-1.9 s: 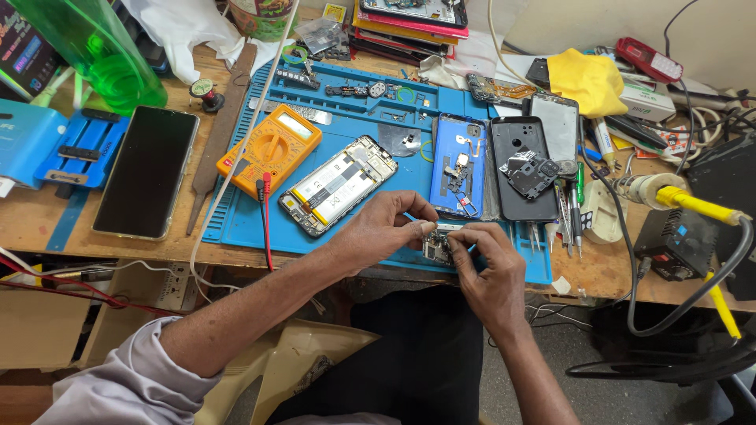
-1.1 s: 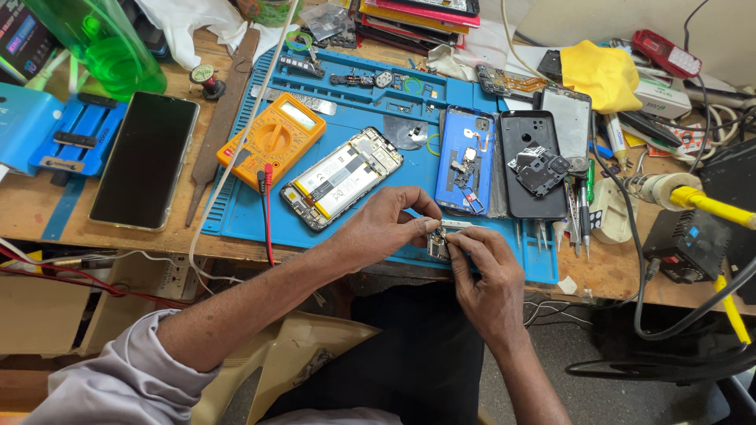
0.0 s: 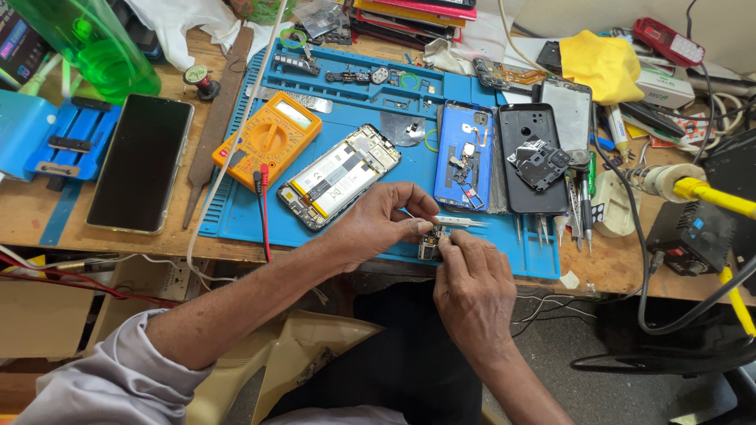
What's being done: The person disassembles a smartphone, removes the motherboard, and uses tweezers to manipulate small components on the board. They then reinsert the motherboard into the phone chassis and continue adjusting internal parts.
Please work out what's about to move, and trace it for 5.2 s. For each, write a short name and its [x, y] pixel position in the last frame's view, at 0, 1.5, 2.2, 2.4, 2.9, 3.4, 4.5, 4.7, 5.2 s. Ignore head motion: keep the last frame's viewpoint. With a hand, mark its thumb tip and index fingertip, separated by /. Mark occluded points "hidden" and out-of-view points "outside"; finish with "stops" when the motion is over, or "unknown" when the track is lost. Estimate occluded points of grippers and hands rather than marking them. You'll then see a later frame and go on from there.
phone motherboard: [432, 244] [454, 242] [455, 246] [454, 247] [455, 242] [455, 240] [463, 239] [455, 239] [402, 210]
left hand: [430, 224]/[435, 214] [439, 251]/[444, 227] [440, 253]/[442, 228] [440, 251]/[444, 228] [440, 251]/[440, 227] [441, 250]/[440, 227] [442, 247]/[441, 224] [431, 234]/[432, 218] [372, 197]/[376, 188]
right hand: [448, 260]/[446, 239] [451, 245]/[462, 214] [452, 245]/[462, 214] [451, 243]/[462, 213] [452, 243]/[466, 211] [454, 243]/[468, 211] [467, 243]/[483, 213] [475, 243]/[487, 217] [502, 187]/[501, 176]

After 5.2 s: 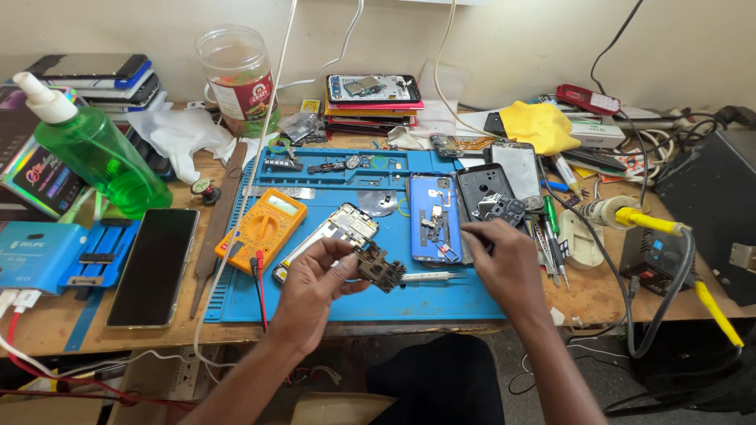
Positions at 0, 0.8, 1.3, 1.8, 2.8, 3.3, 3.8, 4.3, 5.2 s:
phone motherboard: [379, 268] [405, 265] [411, 264] [405, 251] [443, 180] [441, 199] [408, 213] [415, 233] [417, 241]
left hand: [352, 260]/[355, 252] [385, 264]/[388, 247] [396, 273]/[395, 266] [387, 273]/[391, 263] [443, 240]/[436, 188] [430, 232]/[433, 207] [422, 232]/[411, 209] [427, 243]/[419, 228] [427, 246]/[418, 225]
right hand: [467, 235]/[465, 226] [452, 230]/[453, 216] [452, 242]/[452, 226] [455, 243]/[451, 233] [445, 242]/[447, 229] [458, 242]/[459, 234] [460, 245]/[459, 235] [449, 247]/[449, 237] [442, 245]/[462, 221]

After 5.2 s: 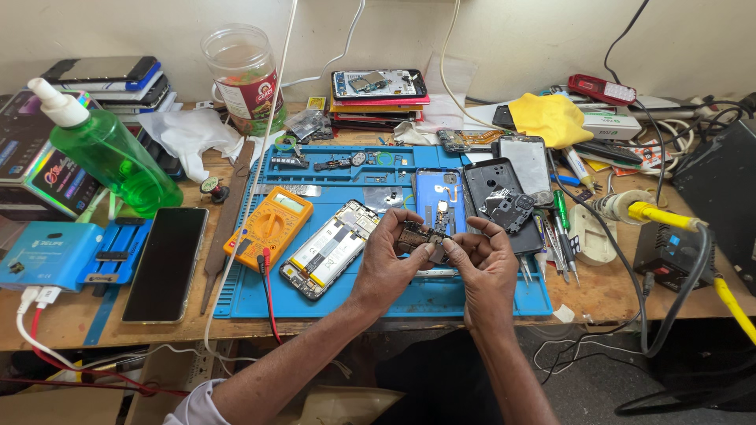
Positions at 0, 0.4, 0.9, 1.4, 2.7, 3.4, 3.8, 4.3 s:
phone motherboard: [422, 240] [422, 240] [424, 239] [423, 241] [427, 246] [429, 238] [434, 259] [442, 260]
left hand: [432, 245]/[423, 223] [433, 244]/[424, 226] [434, 244]/[425, 228] [436, 245]/[427, 230] [436, 247]/[430, 231] [405, 241]/[422, 215] [432, 268]/[443, 239] [431, 272]/[430, 251]
right hand: [447, 244]/[468, 219] [446, 245]/[467, 222] [445, 246]/[465, 221] [444, 245]/[462, 220] [447, 243]/[464, 216] [435, 265]/[449, 241] [460, 253]/[462, 229] [444, 268]/[454, 230]

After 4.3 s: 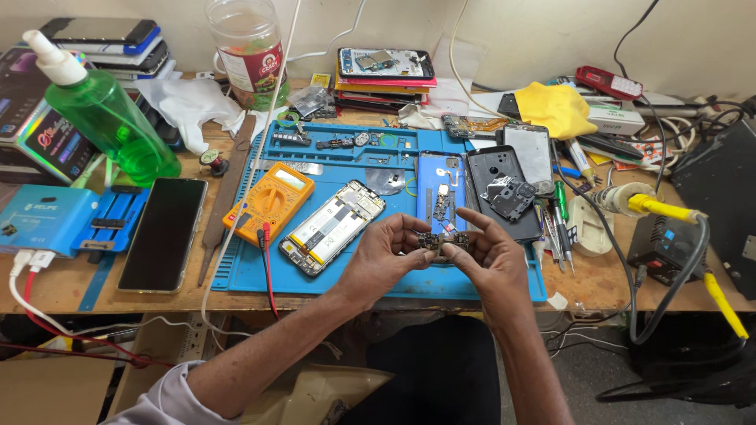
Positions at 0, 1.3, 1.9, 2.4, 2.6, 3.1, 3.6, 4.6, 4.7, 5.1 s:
phone motherboard: [444, 241] [497, 263] [534, 315] [559, 398] outside [532, 420] [524, 415] outside stops
open phone chassis with battery: [332, 228] [344, 206] [359, 226] outside outside outside outside outside stops
left hand: [433, 252]/[433, 231] [351, 231]/[329, 170] [346, 214]/[355, 184] outside/[484, 408] outside outside/[475, 397] outside/[492, 424] outside/[480, 424] outside/[471, 405] [467, 422]/[473, 400]
right hand: [446, 249]/[458, 212] [507, 268]/[521, 236] [555, 325]/[572, 291] outside/[594, 400] outside outside/[560, 416] outside/[551, 412] outside/[526, 414] stops

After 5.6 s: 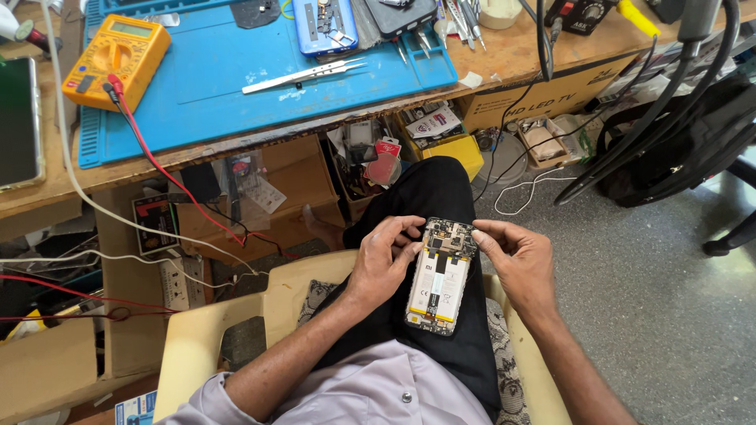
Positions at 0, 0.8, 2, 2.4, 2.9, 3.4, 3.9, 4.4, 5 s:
right hand: [476, 236]/[476, 224] [475, 238]/[474, 225] [475, 237]/[471, 224] [475, 243]/[475, 223] [472, 246]/[471, 228] [467, 245]/[465, 231] [466, 246]/[465, 236] [468, 247]/[464, 233] [461, 263]/[465, 231]

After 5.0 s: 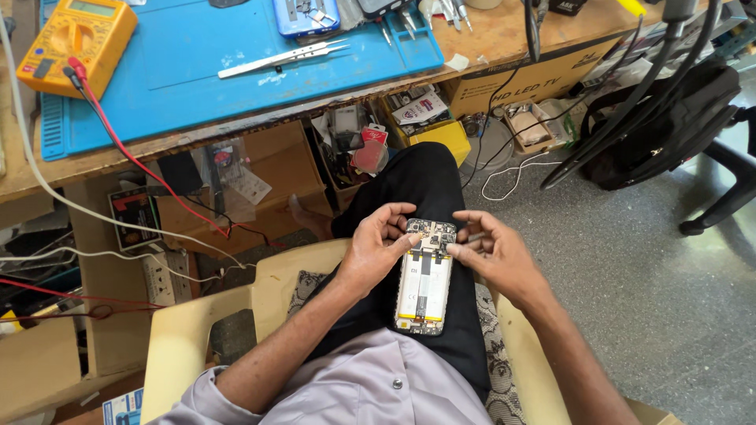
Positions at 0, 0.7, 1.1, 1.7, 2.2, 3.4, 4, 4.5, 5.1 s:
left hand: [419, 237]/[416, 214] [419, 240]/[413, 220] [418, 247]/[416, 219] [426, 247]/[415, 218] [430, 249]/[414, 218] [427, 235]/[417, 215] [423, 236]/[415, 216] [424, 237]/[417, 214] [420, 228]/[412, 209]
right hand: [450, 252]/[454, 220] [428, 251]/[446, 215] [429, 250]/[445, 214] [443, 251]/[449, 216] [440, 249]/[449, 214] [451, 240]/[453, 209] [456, 261]/[450, 229] [452, 264]/[449, 232] [459, 275]/[450, 253]

